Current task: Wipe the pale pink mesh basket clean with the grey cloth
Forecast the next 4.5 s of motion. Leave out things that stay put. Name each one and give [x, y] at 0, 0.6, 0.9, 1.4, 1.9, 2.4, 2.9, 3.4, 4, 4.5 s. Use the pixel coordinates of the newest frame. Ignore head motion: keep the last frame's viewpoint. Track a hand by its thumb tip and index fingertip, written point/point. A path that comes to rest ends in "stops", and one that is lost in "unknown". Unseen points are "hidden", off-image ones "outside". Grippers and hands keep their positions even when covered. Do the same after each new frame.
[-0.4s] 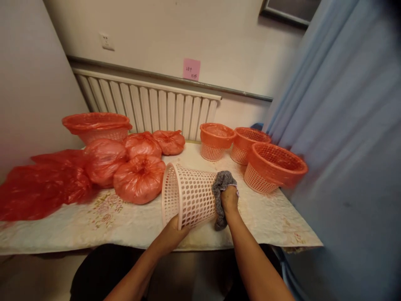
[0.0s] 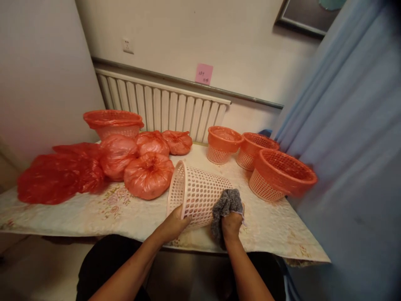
grey cloth: [226, 209] [175, 212] [183, 187] [196, 203] [208, 202] [217, 210] [201, 185] [203, 192] [228, 205] [198, 201]
left hand: [194, 216]/[199, 205] [192, 220]/[194, 215] [194, 223]/[201, 210] [199, 213]/[201, 201] [196, 209]/[197, 195] [195, 213]/[199, 200] [193, 219]/[199, 206] [200, 208]/[203, 192] [193, 213]/[197, 195] [193, 215]/[199, 198]
right hand: [228, 202]/[226, 197] [182, 200]/[178, 181] [193, 168]/[185, 160] [198, 196]/[197, 181] [217, 183]/[212, 177] [222, 209]/[220, 201] [200, 174]/[194, 168] [202, 186]/[195, 181] [238, 191]/[233, 184] [200, 202]/[193, 197]

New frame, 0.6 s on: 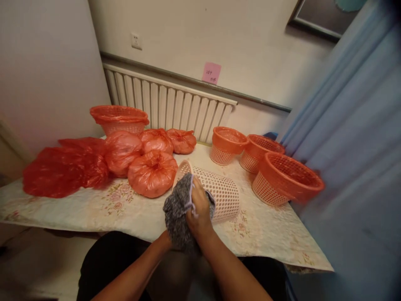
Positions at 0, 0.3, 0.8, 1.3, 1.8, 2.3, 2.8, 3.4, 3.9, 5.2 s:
grey cloth: [182, 213] [190, 188] [202, 205] [213, 204] [222, 212] [207, 186] [210, 194] [233, 208] [204, 202] [194, 209]
left hand: [196, 221]/[199, 217] [199, 225]/[206, 212] [205, 215]/[207, 203] [202, 211]/[203, 196] [200, 215]/[205, 202] [198, 221]/[205, 207] [207, 210]/[209, 194] [199, 215]/[202, 197] [199, 217]/[205, 200] unknown
right hand: [189, 202]/[185, 181] [201, 169]/[193, 161] [204, 198]/[204, 182] [224, 185]/[218, 179] [227, 212]/[225, 204] [206, 175]/[200, 168] [209, 187]/[202, 182] [244, 194]/[238, 187] [206, 204]/[199, 199] [193, 215]/[191, 210]

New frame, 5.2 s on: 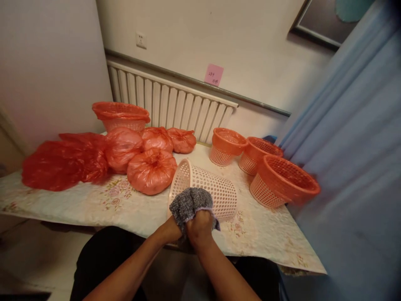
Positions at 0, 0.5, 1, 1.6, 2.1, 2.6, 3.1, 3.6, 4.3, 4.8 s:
pale pink mesh basket: hidden [201, 200] [203, 199] [204, 189] [201, 192] [208, 190] [213, 189] [208, 190] [203, 188] [204, 188]
grey cloth: [191, 207] [197, 193] [199, 201] [198, 202] [227, 207] [193, 206] [198, 207] [213, 230] [218, 236] [218, 235]
right hand: [190, 212]/[188, 207] [190, 170]/[191, 167] [200, 178]/[199, 174] [198, 210]/[193, 199] [240, 193]/[236, 190] [193, 215]/[191, 203] [197, 208]/[196, 198] [216, 222]/[216, 214] [225, 224]/[233, 206] [224, 225]/[230, 207]

